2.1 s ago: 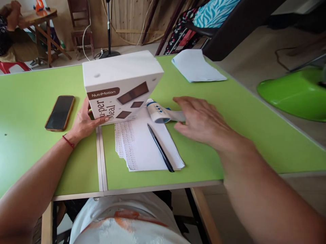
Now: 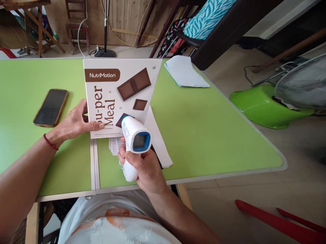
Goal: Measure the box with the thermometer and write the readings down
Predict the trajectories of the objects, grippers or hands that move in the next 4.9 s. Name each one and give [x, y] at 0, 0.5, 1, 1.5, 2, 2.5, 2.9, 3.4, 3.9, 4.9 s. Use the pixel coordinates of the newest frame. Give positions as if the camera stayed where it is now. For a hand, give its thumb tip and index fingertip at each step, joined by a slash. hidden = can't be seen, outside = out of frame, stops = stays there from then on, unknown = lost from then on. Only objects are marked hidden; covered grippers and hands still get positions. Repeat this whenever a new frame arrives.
white NutriMotion Super Meal box: [121, 97] [114, 86] [114, 83] stops
white and blue infrared thermometer: [134, 141] [157, 114] [162, 114] stops
black pen: [157, 157] [157, 157] [157, 157] [176, 145] [176, 139] [166, 144] [164, 146] [165, 145] [166, 144] [168, 143]
left hand: [105, 127]/[100, 106] [103, 117]/[91, 90] [105, 123]/[95, 108] [123, 170]/[121, 155] [123, 170]/[122, 155] [122, 169]/[121, 156] stops
right hand: [125, 154]/[122, 154] [157, 120]/[156, 108] [153, 135]/[140, 136] [161, 135]/[157, 138] [138, 139]/[140, 139] [135, 139]/[138, 144] [134, 140]/[138, 145] [135, 139]/[140, 144] [136, 139]/[140, 144] [138, 138]/[141, 143]

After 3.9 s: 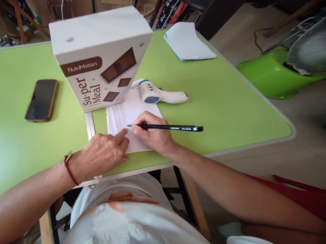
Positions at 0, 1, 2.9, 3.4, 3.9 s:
white NutriMotion Super Meal box: [102, 64] [102, 64] [100, 69] [114, 81] [115, 86]
white and blue infrared thermometer: [159, 94] [159, 94] [152, 95] [149, 135] hidden
black pen: [166, 127] [168, 125] [149, 130] stops
left hand: [123, 156]/[120, 145] [123, 156]/[120, 145] [98, 100]/[51, 61] [103, 107]/[69, 68] [106, 114]/[85, 75]
right hand: [134, 126]/[139, 130] [136, 124]/[140, 129] [154, 105]/[154, 96] [139, 147]/[129, 138] unknown

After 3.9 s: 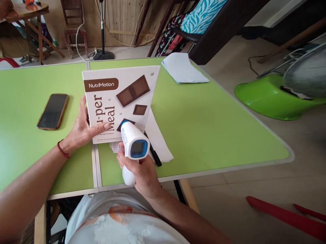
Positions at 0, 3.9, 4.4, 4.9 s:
white NutriMotion Super Meal box: [120, 103] [109, 88] stops
black pen: [154, 153] [154, 153] [154, 153] [157, 142]
left hand: [111, 126]/[96, 93] outside unknown

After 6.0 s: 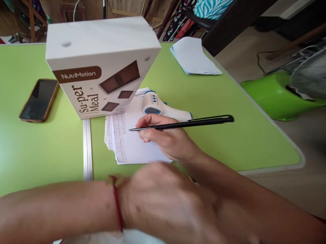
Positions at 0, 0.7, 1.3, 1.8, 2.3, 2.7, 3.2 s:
black pen: [182, 124] [173, 139] [171, 141] stops
right hand: [139, 132]/[138, 130] [136, 134]/[139, 139] stops

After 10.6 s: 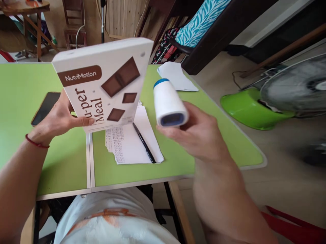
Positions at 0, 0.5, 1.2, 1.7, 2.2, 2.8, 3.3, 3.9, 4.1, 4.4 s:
white NutriMotion Super Meal box: [104, 85] [115, 94] [121, 93] stops
white and blue infrared thermometer: [169, 105] [151, 118] [155, 121] stops
black pen: [144, 142] [148, 144] [155, 148] [160, 148] [157, 149] stops
left hand: [96, 125]/[92, 95] [103, 121]/[95, 94] [100, 140]/[85, 142] [109, 168]/[113, 160] [115, 171]/[114, 159] stops
right hand: [154, 129]/[157, 114] [156, 125]/[152, 118] [143, 146]/[148, 133] [132, 145]/[133, 143] [131, 142]/[133, 146] stops

